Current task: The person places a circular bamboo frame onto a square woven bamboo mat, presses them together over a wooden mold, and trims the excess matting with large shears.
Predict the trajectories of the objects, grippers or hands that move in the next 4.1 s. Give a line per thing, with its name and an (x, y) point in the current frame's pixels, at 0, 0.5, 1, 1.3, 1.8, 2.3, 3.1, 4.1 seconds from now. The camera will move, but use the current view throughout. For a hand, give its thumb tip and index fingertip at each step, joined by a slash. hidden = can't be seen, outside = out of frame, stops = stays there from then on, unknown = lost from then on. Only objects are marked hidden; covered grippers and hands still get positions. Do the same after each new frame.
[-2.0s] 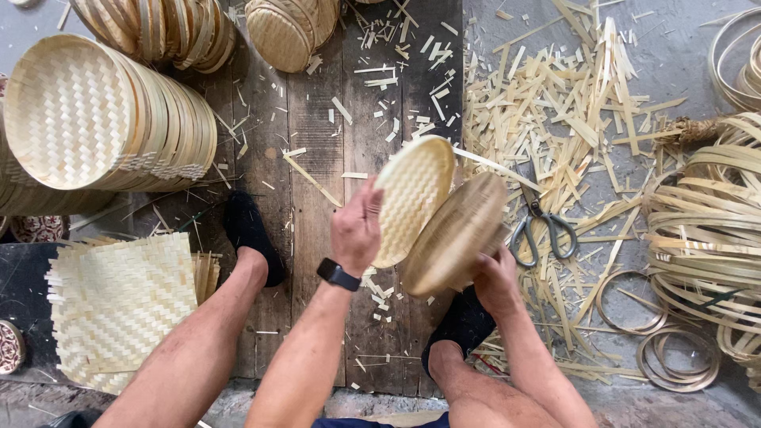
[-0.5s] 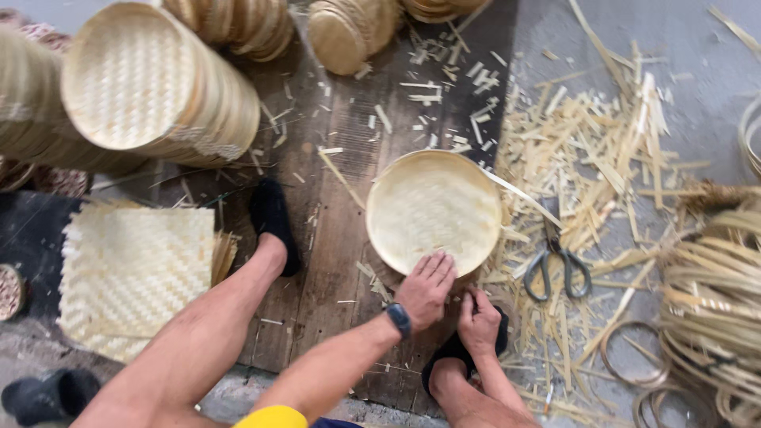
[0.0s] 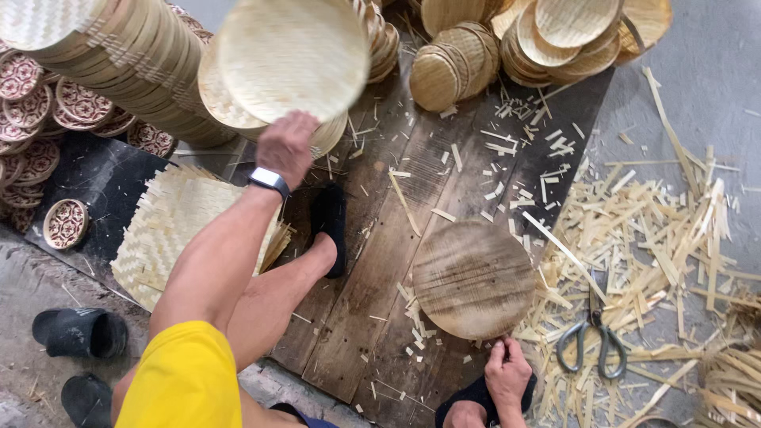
round woven bamboo tray: (294, 57) (249, 62) (248, 62) (248, 66) (309, 79) stops
square woven bamboo mat: (184, 235) (184, 235) (184, 235) (184, 235) (202, 250) (313, 195) (472, 270) (465, 254)
left hand: (306, 121)/(314, 115) (268, 123)/(277, 109) (267, 126)/(275, 118) (273, 129)/(269, 100) (251, 280)/(222, 257) (263, 251)/(267, 240) (425, 252)/(418, 247) (450, 323)/(490, 276)
right hand: (500, 342)/(500, 339) (499, 339)/(501, 335) (500, 338)/(502, 332) (502, 340)/(503, 335) (471, 336)/(465, 346) (494, 324)/(485, 328) (530, 308)/(531, 305) (680, 373)/(688, 370)

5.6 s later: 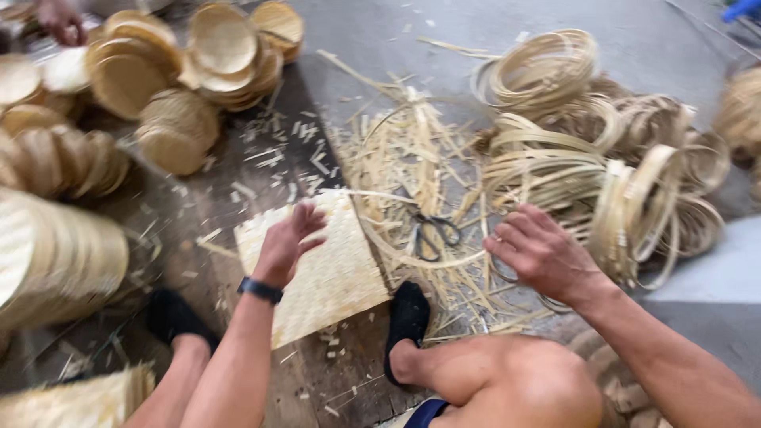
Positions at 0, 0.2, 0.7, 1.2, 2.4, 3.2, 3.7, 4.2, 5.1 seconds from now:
circular bamboo hoop: (426, 181) (353, 196) (273, 240) (357, 313) (315, 287) (306, 287) (304, 262) (313, 269) (314, 269)
left hand: (299, 204)/(316, 206) (253, 197)/(281, 200) (242, 226)/(264, 244) (260, 222)/(293, 272) (234, 244)/(241, 266) (229, 250)/(232, 270) (246, 282)/(244, 275) (261, 292)/(255, 286) (261, 294)/(253, 290)
right hand: (510, 251)/(491, 239) (440, 224)/(423, 208) (313, 264)/(306, 245) (289, 273)/(292, 258) (356, 213)/(372, 241) (352, 213)/(374, 237) (351, 240)/(350, 224) (360, 248)/(364, 238) (359, 247)/(365, 239)

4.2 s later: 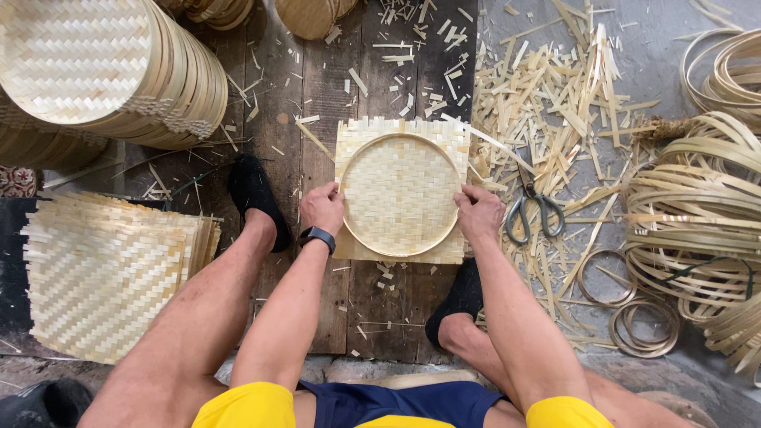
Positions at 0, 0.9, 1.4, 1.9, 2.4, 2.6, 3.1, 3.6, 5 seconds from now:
square woven bamboo mat: (401, 191) (401, 191) (401, 191) (411, 163) (407, 158) (402, 159) (407, 153) (409, 168) (402, 184)
circular bamboo hoop: (400, 195) (399, 196) (396, 197) (407, 189) (404, 188) (404, 187) (405, 180) (405, 189) (404, 201)
left hand: (340, 195)/(338, 187) (339, 196)/(333, 189) (338, 192)/(331, 183) (408, 128)/(406, 126) (407, 128)/(403, 124) (408, 125)/(404, 123) (406, 116)/(402, 124) (407, 122)/(404, 129) (357, 146)/(361, 168)
right hand: (457, 196)/(465, 187) (455, 194)/(463, 188) (433, 198)/(448, 182) (374, 250)/(371, 209) (375, 247)/(374, 207) (415, 160)/(410, 142) (423, 127)/(422, 121) (437, 134)/(435, 133) (364, 137)/(390, 148)

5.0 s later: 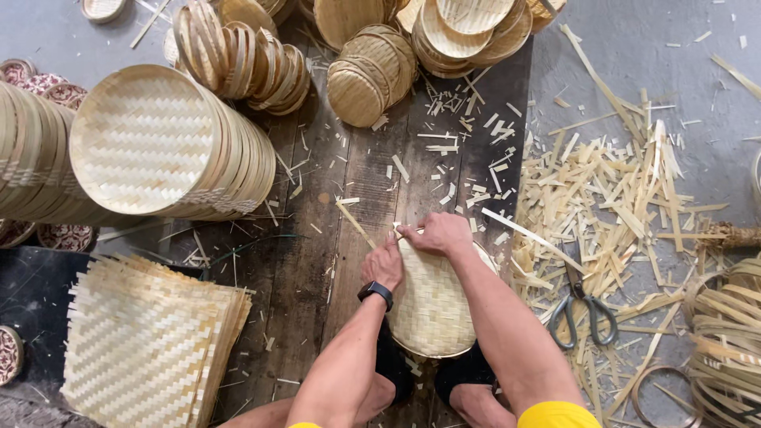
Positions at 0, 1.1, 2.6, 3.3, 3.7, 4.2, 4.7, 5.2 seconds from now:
square woven bamboo mat: (433, 291) (429, 284) (454, 285) (461, 288) (459, 289) (458, 290) (453, 292) (448, 293)
circular bamboo hoop: (434, 292) (429, 288) (448, 284) (458, 291) (456, 291) (455, 290) stops
large metal shears: (579, 302) (579, 302) (555, 319) (525, 296) (530, 308) (525, 293) (526, 283) (536, 293)
left hand: (391, 232)/(393, 249) (368, 258)/(367, 254) (479, 315)/(455, 254) (482, 323)/(459, 261) (477, 324)/(462, 256) (472, 325)/(461, 257) (460, 332)/(471, 265) (466, 323)/(438, 256)
right hand: (399, 230)/(423, 236) (484, 312)/(497, 295) (549, 334)/(555, 329) (523, 314)/(549, 306) (527, 323)/(550, 312) (525, 304)/(546, 300) (528, 297)/(548, 288) (536, 309)/(562, 302)

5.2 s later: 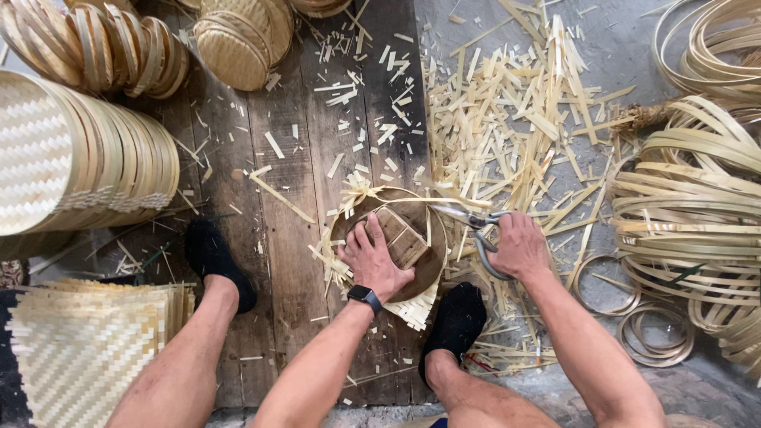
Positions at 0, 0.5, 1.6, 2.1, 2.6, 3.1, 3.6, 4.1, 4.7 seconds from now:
round wooden mold: (388, 244) (389, 248) (388, 255) (385, 257) (384, 256) (381, 257) stops
circular bamboo hoop: (388, 244) (389, 248) (388, 256) (385, 257) (384, 256) (381, 257) stops
large metal shears: (478, 226) (471, 241) (455, 226) (464, 231) (462, 232) (461, 233) (459, 235) (452, 228) (446, 223)
left hand: (412, 272)/(368, 212) (410, 275)/(369, 215) (420, 274)/(382, 218) (398, 296)/(404, 231) (416, 259)/(349, 228) (414, 276)/(375, 220) (406, 286)/(388, 222) (394, 296)/(405, 233) (418, 269)/(379, 220)
right hand: (482, 242)/(505, 229) (470, 257)/(499, 248) (471, 229)/(483, 224) (472, 231)/(488, 230) (470, 237)/(485, 228) (476, 234)/(487, 233) (459, 240)/(479, 235) (460, 235)/(476, 227) (470, 229)/(469, 220)

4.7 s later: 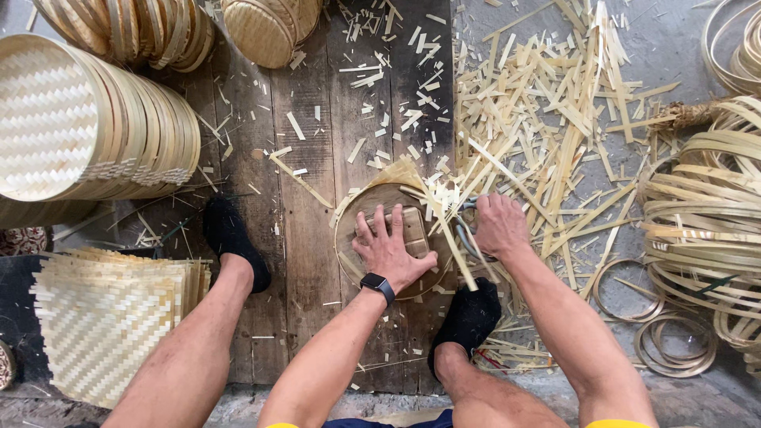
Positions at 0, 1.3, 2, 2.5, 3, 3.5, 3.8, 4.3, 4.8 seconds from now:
round wooden mold: (394, 240) (392, 244) (392, 244) (394, 246) (397, 229) (406, 242) (406, 242) (406, 242) (398, 257)
circular bamboo hoop: (394, 240) (393, 245) (392, 245) (394, 248) (394, 234) (396, 243) (396, 243) (409, 250) (398, 255)
large metal shears: (465, 214) (469, 214) (485, 237) (500, 211) (524, 282) (535, 191) (536, 206) stops
pile of bamboo offcuts: (537, 121) (537, 121) (537, 121) (534, 130) (529, 145) (569, 93) stops
left hand: (434, 258)/(397, 206) (413, 289)/(422, 229) (404, 286)/(415, 218) (401, 290)/(423, 223) (426, 251)/(377, 199) (388, 207)/(358, 178) (413, 207)/(406, 187) (426, 212)/(419, 194) (346, 238)/(342, 236)
right hand: (488, 222)/(488, 212) (482, 226)/(487, 217) (494, 231)/(499, 220) (493, 211)/(503, 213) (522, 295)/(531, 296) (532, 215)/(551, 213) (463, 238)/(467, 227) (454, 233)/(458, 236) (455, 249)/(456, 251)

